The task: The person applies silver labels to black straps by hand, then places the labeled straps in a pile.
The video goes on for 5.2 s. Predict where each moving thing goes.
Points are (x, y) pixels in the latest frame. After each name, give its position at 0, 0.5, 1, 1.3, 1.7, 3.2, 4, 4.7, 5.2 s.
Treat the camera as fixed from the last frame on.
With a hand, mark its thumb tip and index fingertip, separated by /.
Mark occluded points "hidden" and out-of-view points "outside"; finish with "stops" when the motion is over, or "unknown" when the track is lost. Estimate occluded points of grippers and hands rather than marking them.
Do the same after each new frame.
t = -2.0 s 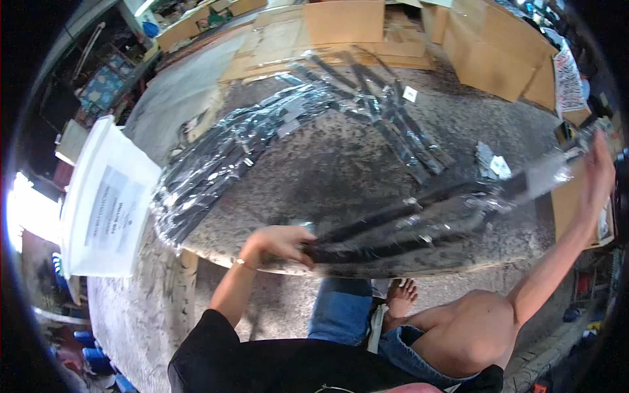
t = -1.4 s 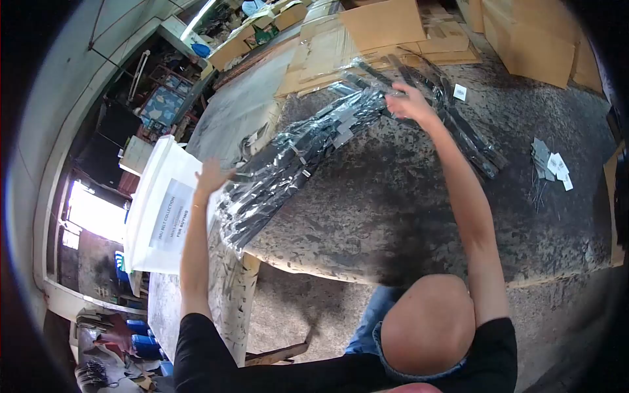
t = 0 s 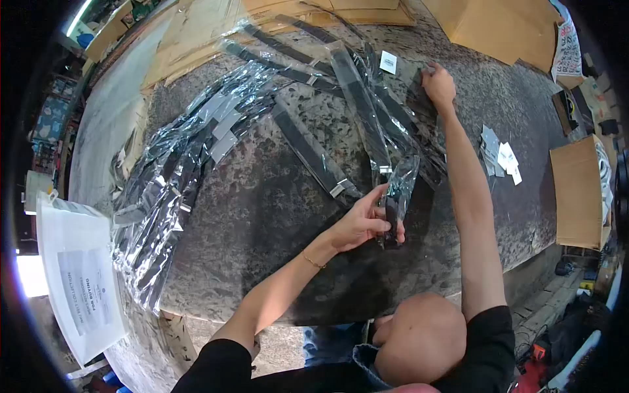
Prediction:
black strap in clear plastic sleeve: (379, 162) (377, 164) (401, 228) (407, 240) (433, 252) (396, 232) (400, 225) (402, 221) (401, 218)
silver label tag with string: (388, 62) (414, 99) (459, 254) (472, 261) (494, 265) hidden hidden (482, 243) (434, 280)
left hand: (389, 228)/(397, 187) (361, 182)/(393, 175) (425, 256)/(430, 248) (427, 268)/(429, 264) (430, 264)/(432, 229) (422, 264)/(432, 253) (421, 248)/(426, 245) (415, 240)/(421, 229) (415, 243)/(419, 228)
right hand: (428, 69)/(430, 69) (443, 124)/(439, 123) (462, 208)/(453, 215) (467, 228)/(462, 224) (494, 232)/(489, 225) (450, 229)/(444, 210) (450, 219)/(450, 209) (451, 223)/(454, 220) (437, 260)/(441, 243)

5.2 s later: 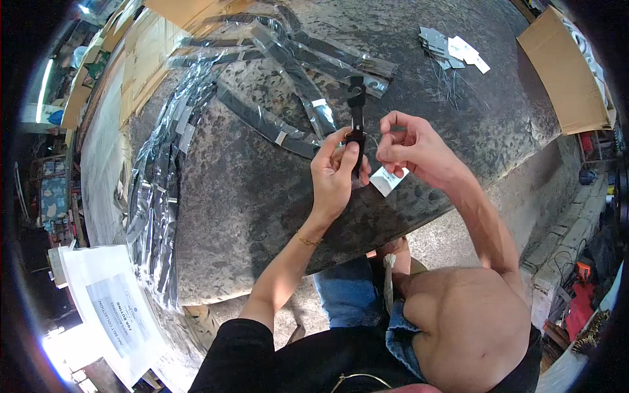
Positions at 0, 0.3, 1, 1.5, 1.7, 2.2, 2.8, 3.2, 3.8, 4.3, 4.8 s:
silver label tag with string: (388, 178) (387, 179) (382, 173) (379, 149) (375, 158) (377, 161) (376, 158) (386, 160) (385, 160) (389, 163) (387, 165)
left hand: (354, 146)/(356, 131) (361, 152)/(363, 135) (367, 153)/(370, 141) (364, 151)/(368, 142) (357, 148)/(363, 140) (361, 149)/(363, 143) (358, 153)/(353, 145) (364, 155)/(353, 141) (371, 157)/(360, 144) (374, 160)/(363, 147) (375, 160)/(364, 149)
right hand: (382, 155)/(383, 137) (380, 152)/(379, 134) (387, 138)/(381, 137) (434, 93)/(426, 92) (386, 143)/(384, 137) (377, 148)/(377, 133) (382, 142)/(375, 130) (394, 135)/(390, 118) (400, 152)/(380, 126) (395, 162)/(380, 136) (390, 171)/(379, 150)

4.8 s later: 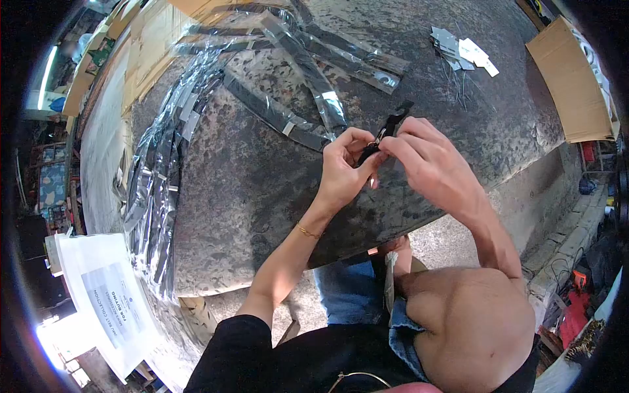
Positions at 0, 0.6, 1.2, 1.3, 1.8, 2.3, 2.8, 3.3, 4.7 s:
silver label tag with string: (399, 160) (397, 163) (403, 156) (418, 150) (407, 188) (402, 129) (398, 132) (382, 141) (376, 164)
left hand: (386, 155)/(375, 143) (384, 155)/(370, 133) (383, 152)/(368, 131) (383, 150)/(368, 129) (381, 148)/(368, 120) (394, 174)/(385, 116) (394, 168)/(379, 113) (387, 162)/(373, 110) (380, 151)/(384, 147)
right hand: (402, 166)/(392, 143) (399, 153)/(394, 139) (412, 151)/(406, 119) (423, 148)/(418, 118) (424, 190)/(401, 161) (418, 129)/(411, 125) (414, 132)/(414, 115) (399, 144)/(397, 126) (391, 155)/(391, 146)

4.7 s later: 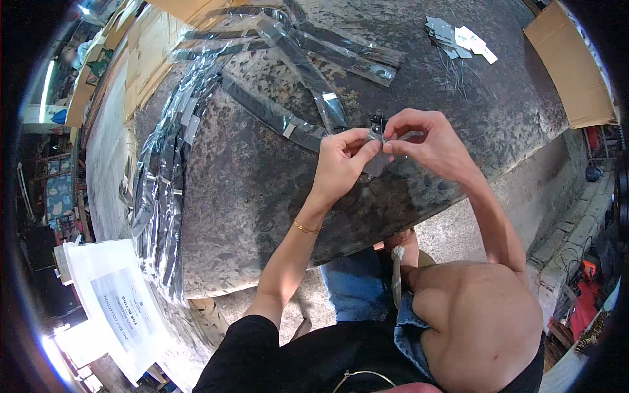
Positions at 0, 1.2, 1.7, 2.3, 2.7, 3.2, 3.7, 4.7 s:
black strap in clear plastic sleeve: (334, 118) (368, 152) (389, 153) (402, 161) (403, 167) (394, 177) (390, 177) (404, 167)
silver label tag with string: (374, 157) (413, 116) (416, 126) (414, 148) (414, 153) (400, 172) (395, 166) (428, 130)
left hand: (378, 144)/(382, 140) (364, 152)/(360, 152) (399, 153)/(398, 147) (419, 156)/(424, 150) (424, 136)/(426, 145) (404, 146)/(413, 153) (403, 136)/(407, 134) (441, 141)/(437, 131)
right hand: (389, 148)/(389, 138) (446, 94)/(440, 97) (444, 119)/(442, 113) (440, 142)/(434, 140) (438, 150)/(440, 138) (426, 156)/(429, 150) (417, 161)/(413, 144) (459, 116)/(456, 113)

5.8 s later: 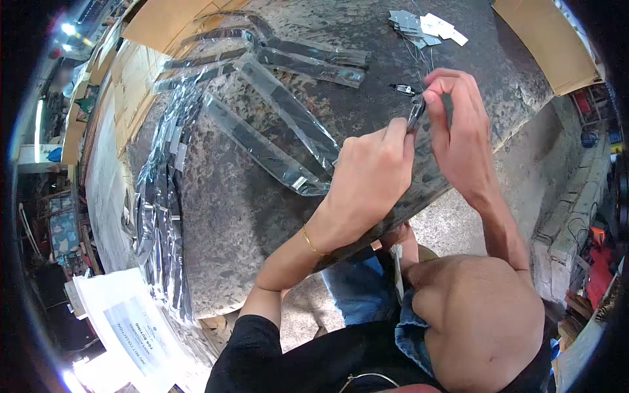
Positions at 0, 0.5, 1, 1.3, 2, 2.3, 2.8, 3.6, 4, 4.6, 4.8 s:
black strap in clear plastic sleeve: (329, 157) (319, 149) (321, 149) (318, 149) (376, 143) (383, 144) (391, 136) (384, 146) (380, 146) (375, 133) (373, 131)
left hand: (409, 140)/(406, 133) (396, 144)/(394, 126) (389, 156)/(395, 124) (397, 146)/(397, 130) (395, 143)/(397, 135) (401, 144)/(405, 104) (401, 142)/(398, 121) (409, 156)/(414, 147) (398, 153)/(398, 145) (402, 132)/(399, 137) (401, 126)/(396, 130)
right hand: (429, 99)/(437, 93) (432, 124)/(437, 114) (429, 128)/(436, 130) (426, 115)/(437, 110) (477, 73)/(473, 78) (441, 98)/(419, 95) (441, 111)/(435, 98) (432, 127)/(421, 114) (424, 125)/(408, 112) (426, 111)/(418, 99) (426, 114)/(423, 95)

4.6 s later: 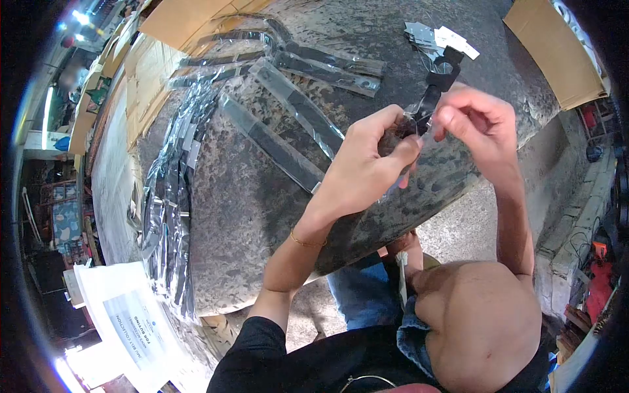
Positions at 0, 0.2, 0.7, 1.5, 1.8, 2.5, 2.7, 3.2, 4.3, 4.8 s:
black strap in clear plastic sleeve: (393, 140) (392, 139) (411, 150) (395, 142) (401, 146) (411, 131) (402, 127) hidden hidden hidden
silver label tag with string: hidden hidden (428, 138) hidden hidden (455, 97) (454, 78) hidden hidden hidden
left hand: (419, 141)/(415, 145) (418, 135)/(413, 139) (431, 167)/(430, 159) (413, 147)/(421, 147) (426, 149)/(431, 144) (412, 155)/(415, 143) (399, 152)/(404, 134) outside unknown
right hand: (441, 122)/(435, 111) (441, 125)/(440, 107) (475, 92)/(477, 89) (437, 155)/(445, 124) (442, 142)/(443, 122) (547, 40)/(543, 21) unknown

